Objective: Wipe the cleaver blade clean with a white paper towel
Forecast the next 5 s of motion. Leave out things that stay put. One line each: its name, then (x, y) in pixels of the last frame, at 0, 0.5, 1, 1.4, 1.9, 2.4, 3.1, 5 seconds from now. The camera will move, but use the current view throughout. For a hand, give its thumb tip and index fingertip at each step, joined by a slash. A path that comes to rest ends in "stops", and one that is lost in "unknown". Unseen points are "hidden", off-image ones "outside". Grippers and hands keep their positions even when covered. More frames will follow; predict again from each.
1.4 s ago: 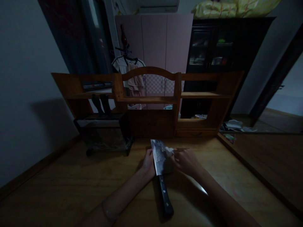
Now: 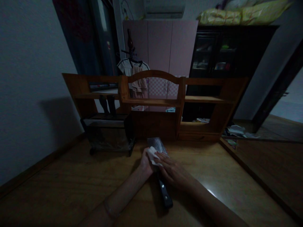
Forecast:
white paper towel: (153, 156) (157, 158) (169, 156) (155, 158) (164, 157) (167, 152) hidden (155, 161)
right hand: (162, 168)/(154, 157) (163, 168)/(156, 159) (171, 161)/(173, 166) (163, 168)/(155, 160) (168, 164)/(169, 168) (170, 159)/(167, 159) unknown

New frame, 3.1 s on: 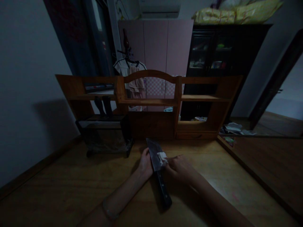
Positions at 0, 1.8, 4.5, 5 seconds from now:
white paper towel: hidden (153, 161) (162, 164) (166, 148)

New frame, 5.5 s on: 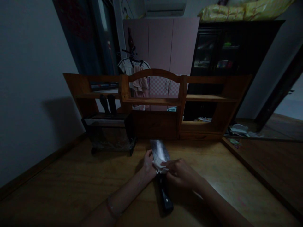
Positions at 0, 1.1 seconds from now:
right hand: (168, 173)/(165, 174) (164, 171)/(159, 171)

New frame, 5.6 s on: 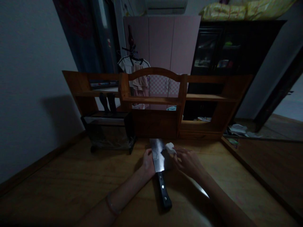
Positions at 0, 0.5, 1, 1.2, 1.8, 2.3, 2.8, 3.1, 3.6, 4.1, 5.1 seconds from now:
white paper towel: (170, 148) (157, 161) (165, 164) (172, 163) (154, 161) (163, 164) (168, 146) (157, 161) (169, 164) (160, 157) (159, 157)
right hand: (175, 156)/(173, 157) (164, 167)/(160, 170) (171, 167)/(174, 171) (175, 163)/(181, 169) (162, 170)/(154, 169) (170, 170)/(171, 173) (174, 155)/(169, 154) (163, 169)/(159, 168) (174, 164)/(181, 171) (166, 164)/(163, 165) (165, 164)/(162, 168)

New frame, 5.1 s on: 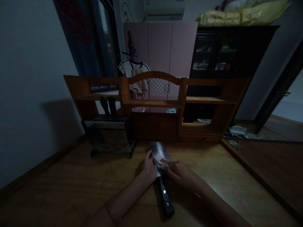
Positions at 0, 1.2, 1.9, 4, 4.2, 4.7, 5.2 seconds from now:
white paper towel: (160, 161) (165, 165) (156, 161) (160, 164) (167, 164) (162, 156) (164, 163)
right hand: (166, 168)/(163, 171) (171, 166)/(180, 176) (165, 169)/(157, 167) (166, 175)/(163, 175) (172, 171)/(173, 173) (170, 168)/(164, 164) (169, 173)/(170, 178)

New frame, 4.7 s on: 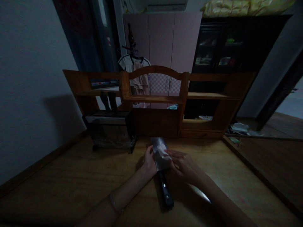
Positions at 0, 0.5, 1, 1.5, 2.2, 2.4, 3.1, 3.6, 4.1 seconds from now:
white paper towel: (162, 151) (164, 158) (171, 142) (158, 155) (156, 159) (156, 159) (167, 153) (166, 143) (156, 162)
right hand: (171, 162)/(164, 159) (169, 167)/(170, 172) (177, 150)/(171, 151) (166, 162)/(160, 163) (164, 167)/(157, 167) (164, 167)/(158, 169) (172, 157)/(171, 161) (173, 152)/(166, 148) (162, 171)/(156, 169)

